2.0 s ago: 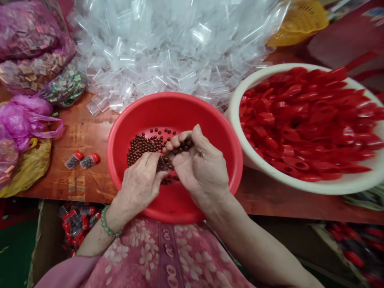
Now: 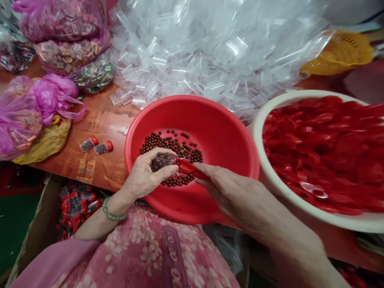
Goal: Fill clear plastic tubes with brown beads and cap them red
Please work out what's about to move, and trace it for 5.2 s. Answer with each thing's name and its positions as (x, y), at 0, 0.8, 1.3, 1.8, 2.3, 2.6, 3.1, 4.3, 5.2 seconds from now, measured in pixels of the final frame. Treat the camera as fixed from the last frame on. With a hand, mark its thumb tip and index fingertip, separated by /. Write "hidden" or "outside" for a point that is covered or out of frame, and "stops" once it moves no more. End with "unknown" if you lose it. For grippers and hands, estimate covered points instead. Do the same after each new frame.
clear plastic tube: (162, 163) (168, 168) (171, 164) (175, 159) (172, 163) (170, 163) (171, 159) (161, 155) (174, 153)
red plastic cap: (186, 166) (180, 166) (187, 152) (195, 148) (181, 154) (178, 155) (186, 151) (164, 142) (178, 141)
left hand: (181, 168)/(176, 157) (186, 178)/(185, 173) (183, 172)/(191, 164) (186, 169)/(195, 160) (185, 169)/(192, 165) (183, 168)/(189, 167) (181, 164)/(187, 161) (174, 148)/(174, 164) (175, 133)/(183, 139)
right hand: (204, 182)/(188, 167) (177, 173)/(177, 158) (187, 157)/(186, 148) (195, 153)/(196, 142) (185, 160)/(181, 153) (183, 159)/(178, 152) (190, 157)/(186, 148) (159, 172)/(162, 135) (163, 158)/(171, 131)

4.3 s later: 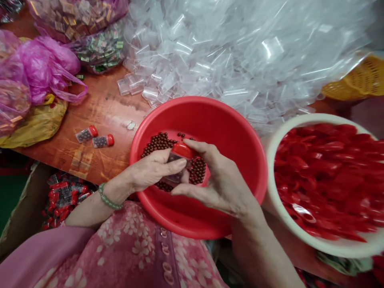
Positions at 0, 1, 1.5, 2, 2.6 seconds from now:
clear plastic tube: (176, 166) (191, 166) (210, 155) (187, 159) (83, 136)
red plastic cap: (182, 151) (199, 152) (226, 138) (197, 142) (85, 125)
left hand: (198, 163)/(188, 177) (194, 141)/(203, 150) (189, 111)/(203, 130) (190, 136)/(208, 153) (85, 133)/(91, 131)
right hand: (170, 184)/(181, 142) (176, 169)/(198, 142) (189, 159)/(248, 122) (171, 165)/(202, 131) (163, 187)/(162, 171)

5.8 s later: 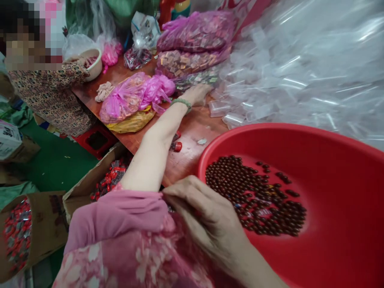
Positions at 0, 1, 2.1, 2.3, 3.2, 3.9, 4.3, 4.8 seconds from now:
clear plastic tube: hidden (307, 184) (245, 178) (235, 177) (309, 192) (336, 190) (331, 196) (341, 195)
right hand: (173, 205)/(160, 208) (297, 187)/(302, 179) (214, 192)/(208, 184) (230, 187)/(221, 174) (345, 205)/(334, 197) unknown

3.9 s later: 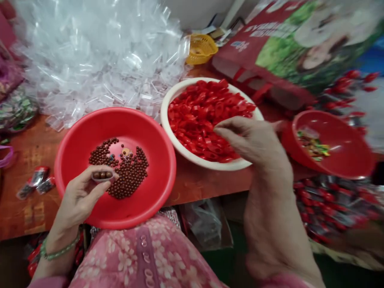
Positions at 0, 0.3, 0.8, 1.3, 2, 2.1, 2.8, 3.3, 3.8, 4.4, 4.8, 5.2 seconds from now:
clear plastic tube: (102, 176) (105, 179) (104, 178) (93, 183) (94, 181) (91, 180) (89, 182) (89, 182) (93, 183) (95, 180) (87, 185) (88, 187)
red plastic cap: hidden hidden hidden hidden (112, 162) (106, 166) (105, 183) (108, 167) (97, 169) (103, 161) (90, 172) (90, 175)
left hand: (109, 182)/(110, 174) (116, 182)/(115, 172) (114, 187)/(117, 173) (104, 190)/(111, 179) (107, 181)/(105, 176) (104, 179)/(101, 176) (104, 186)/(99, 180) (97, 179)/(100, 179) (102, 181)/(105, 181) (103, 180)/(105, 176) (96, 184)/(102, 181) (100, 188)/(101, 192)
right hand: (213, 133)/(213, 133) (185, 136)/(185, 135) (180, 139)/(180, 142) (185, 121)/(193, 118) (110, 161)/(109, 156) (108, 167)/(103, 160) (110, 185)/(90, 178) (108, 172)/(103, 163) (99, 172)/(97, 164) (105, 167)/(105, 157) (93, 176)/(92, 170) (94, 178)/(91, 173)

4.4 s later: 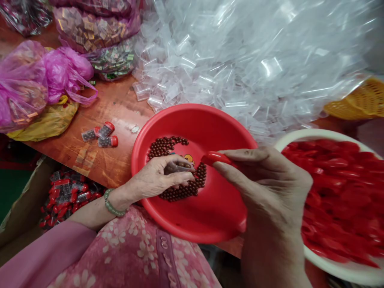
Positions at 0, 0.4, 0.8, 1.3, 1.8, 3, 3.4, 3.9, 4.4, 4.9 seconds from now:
clear plastic tube: (178, 167) (176, 168) (177, 171) (177, 170) (179, 171) (167, 188) (103, 130) (107, 129) (111, 129) (115, 128)
red plastic cap: (216, 158) (187, 159) (185, 161) (185, 162) (186, 163) hidden (109, 124) hidden hidden hidden
clear plastic tube: hidden hidden hidden hidden hidden hidden hidden hidden (152, 101) (163, 119)
left hand: (197, 176)/(193, 170) (205, 180)/(195, 175) (209, 187)/(189, 185) (206, 182)/(186, 183) (204, 180)/(188, 184) (171, 167)/(171, 175) (114, 132)/(117, 133) (154, 103)/(158, 98) (154, 107)/(151, 99) (166, 126)/(165, 111)
right hand: (212, 165)/(226, 157) (188, 164)/(193, 158) (186, 167)/(191, 161) (185, 171)/(184, 160) (177, 180)/(183, 156) (168, 184)/(166, 159) (176, 162)/(177, 158) (155, 145)/(163, 142) unknown

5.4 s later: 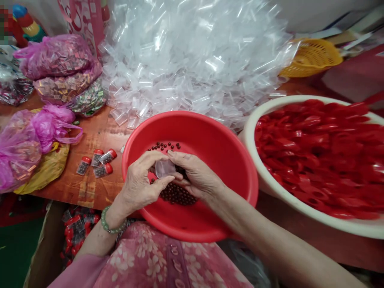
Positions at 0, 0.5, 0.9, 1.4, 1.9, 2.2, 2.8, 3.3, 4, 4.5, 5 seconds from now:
clear plastic tube: (165, 167) (177, 167) (178, 168) (176, 171) (173, 169) (177, 175) (173, 169) (166, 166) (166, 167) (167, 169) (172, 175)
handful of brown beads: (181, 171) (204, 163) (199, 159) (198, 161) hidden hidden hidden hidden hidden hidden hidden
left hand: (173, 176)/(170, 160) (177, 175)/(174, 164) (180, 178)/(177, 166) (182, 181)/(178, 167) (185, 183)/(181, 171) (183, 183)/(180, 173) (189, 183)/(181, 172) (176, 181)/(170, 168) (174, 180)/(172, 170) (175, 180)/(175, 171) (178, 186)/(179, 182)
right hand: (166, 153)/(170, 164) (206, 131)/(195, 155) (217, 129)/(201, 148) (225, 134)/(199, 155) (266, 142)/(209, 151) (193, 181)/(192, 179) (197, 197)/(191, 201) (196, 197)/(189, 198) (181, 164)/(184, 162) (170, 164)/(175, 166) (178, 175)/(182, 180)

